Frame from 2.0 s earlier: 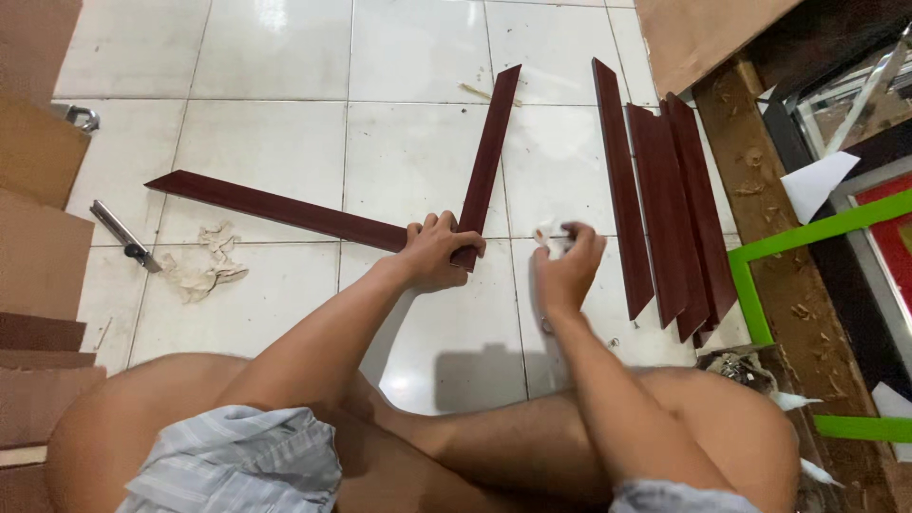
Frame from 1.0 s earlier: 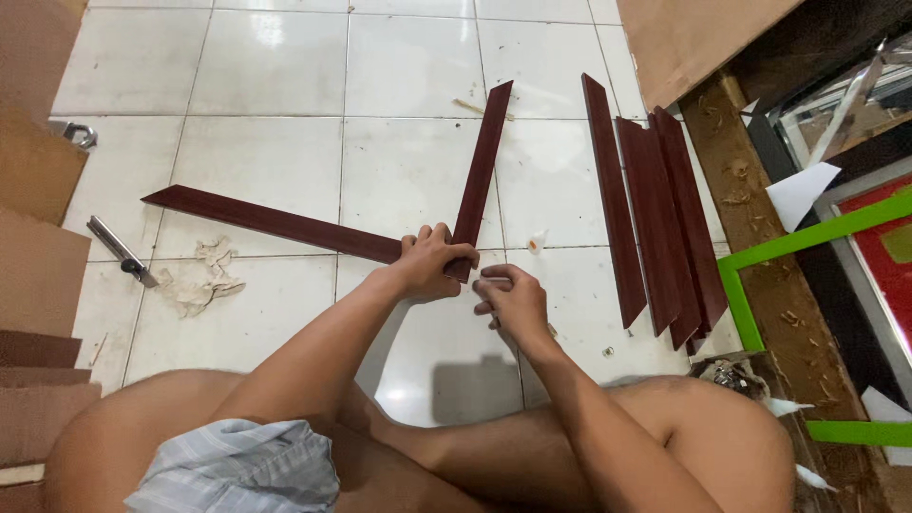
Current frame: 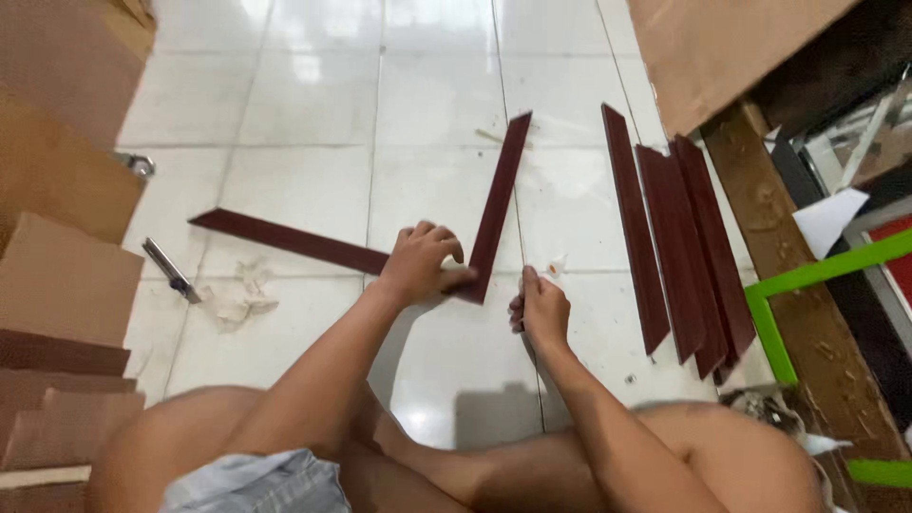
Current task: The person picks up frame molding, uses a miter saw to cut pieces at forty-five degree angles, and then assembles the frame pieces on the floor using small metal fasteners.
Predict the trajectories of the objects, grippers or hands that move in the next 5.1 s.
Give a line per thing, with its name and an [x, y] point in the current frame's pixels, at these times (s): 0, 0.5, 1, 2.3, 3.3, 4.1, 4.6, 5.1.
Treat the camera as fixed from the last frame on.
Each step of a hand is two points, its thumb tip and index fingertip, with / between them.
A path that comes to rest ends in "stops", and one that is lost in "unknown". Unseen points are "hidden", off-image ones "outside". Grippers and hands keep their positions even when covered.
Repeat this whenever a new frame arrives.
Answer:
L-shaped dark red frame molding assembly: [385, 264] [381, 262] [381, 278] [434, 202] [440, 215] [450, 219] stops
small white glue bottle: [554, 266] [554, 266] [554, 266] [554, 266] [554, 266] [512, 282] [493, 300] [493, 306]
left hand: [476, 274]/[457, 260] [448, 298]/[447, 267] [465, 308]/[447, 272] [453, 248]/[426, 196] [455, 277]/[446, 225] [457, 280]/[452, 224] stops
right hand: [525, 266]/[516, 296] [509, 273]/[505, 277] [491, 254]/[487, 255] [460, 316]/[462, 286] [540, 288]/[531, 264] [504, 289]/[507, 271] [488, 307]/[492, 292] [490, 313]/[492, 300]

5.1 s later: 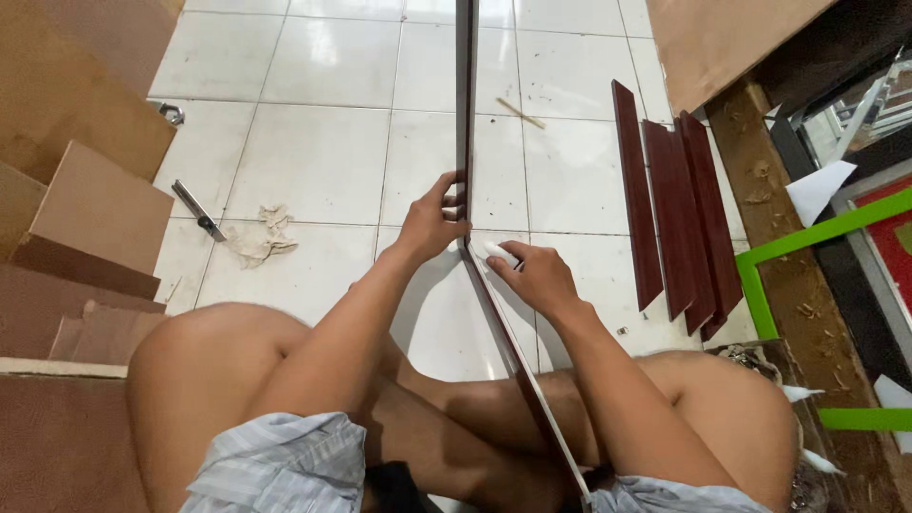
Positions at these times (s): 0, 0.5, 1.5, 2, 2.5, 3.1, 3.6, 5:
L-shaped dark red frame molding assembly: [465, 174] [463, 174] [465, 174] [466, 173] [465, 175] [467, 174] [460, 170] [433, 173]
small white glue bottle: [499, 254] [494, 256] [492, 254] [492, 253] [514, 244] [558, 237] [558, 237] hidden
left hand: [466, 227]/[467, 176] [465, 227]/[466, 177] [466, 228]/[467, 176] [467, 227]/[468, 175] [468, 227]/[468, 177] [469, 230]/[466, 178] [464, 228]/[461, 178] [480, 183]/[433, 177]
right hand: [496, 260]/[498, 251] [491, 260]/[496, 254] [489, 260]/[492, 254] [488, 257]/[493, 255] [505, 244]/[510, 240] [565, 259]/[581, 238] [478, 331]/[478, 290] [556, 191]/[560, 174]

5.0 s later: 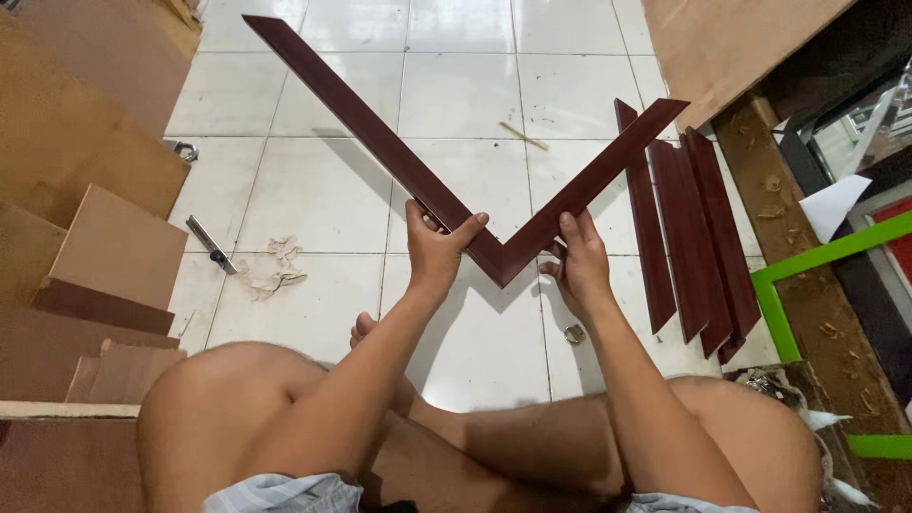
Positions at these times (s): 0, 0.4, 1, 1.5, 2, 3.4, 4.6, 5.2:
L-shaped dark red frame molding assembly: [439, 202] [449, 198] [456, 189] [454, 178] [590, 185] [423, 234] [423, 241] [426, 242]
left hand: [486, 212]/[439, 207] [492, 212]/[446, 204] [505, 208]/[455, 194] [470, 183]/[425, 166] [561, 233]/[554, 180] [411, 221]/[417, 221] [410, 225]/[408, 230] [411, 228]/[407, 232]
right hand: [563, 215]/[566, 198] [547, 220]/[543, 212] [554, 215]/[547, 209] [544, 224]/[548, 202] [540, 248]/[539, 243] [498, 279]/[505, 275] stops

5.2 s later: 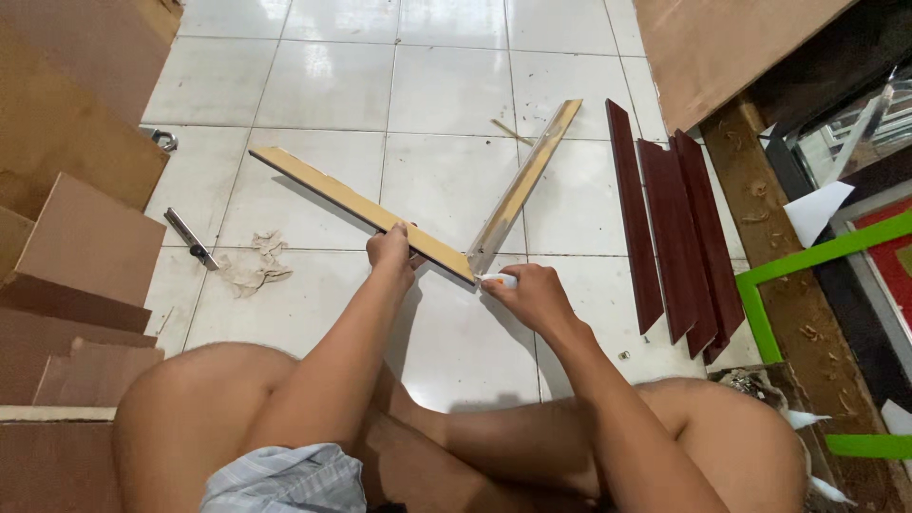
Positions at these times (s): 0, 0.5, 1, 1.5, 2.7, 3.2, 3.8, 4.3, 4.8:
L-shaped dark red frame molding assembly: [416, 239] [416, 235] [417, 206] [584, 165] [406, 209] [410, 213] [417, 215] [410, 217] [403, 215]
small white glue bottle: [500, 282] [578, 263] stops
left hand: [401, 225]/[396, 228] [397, 222]/[395, 228] [408, 187]/[397, 183] [560, 202]/[528, 144] [340, 165]/[382, 170] [345, 174]/[383, 178] [353, 178]/[395, 180] [344, 176]/[383, 180] [336, 181]/[378, 184]
right hand: [488, 276]/[498, 277] [568, 272]/[570, 256] [578, 248]/[610, 212] [531, 227]/[536, 212] [488, 241]/[485, 237] [493, 241]/[488, 242] [502, 235]/[498, 265] [535, 232]/[525, 237] [421, 305]/[428, 266]

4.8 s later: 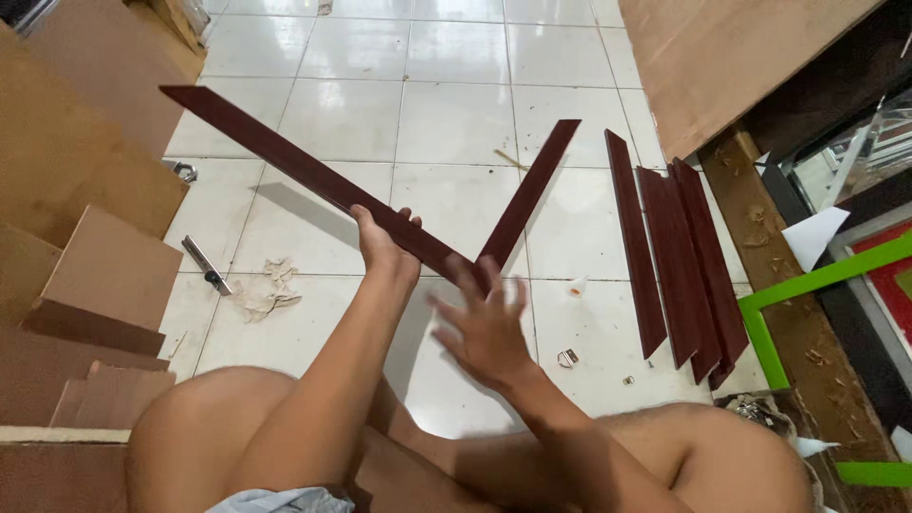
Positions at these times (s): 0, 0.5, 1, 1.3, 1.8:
L-shaped dark red frame molding assembly: [413, 239] [421, 254] [429, 248] [428, 229] [437, 233]
left hand: [350, 208]/[389, 210] [359, 225]/[395, 225] [428, 230]/[437, 256] [456, 223]/[447, 245] [437, 199]/[428, 201]
right hand: [431, 327]/[437, 289] [510, 273]/[494, 286] [514, 264]/[500, 279] [587, 238]/[581, 234] [632, 304]/[659, 292]

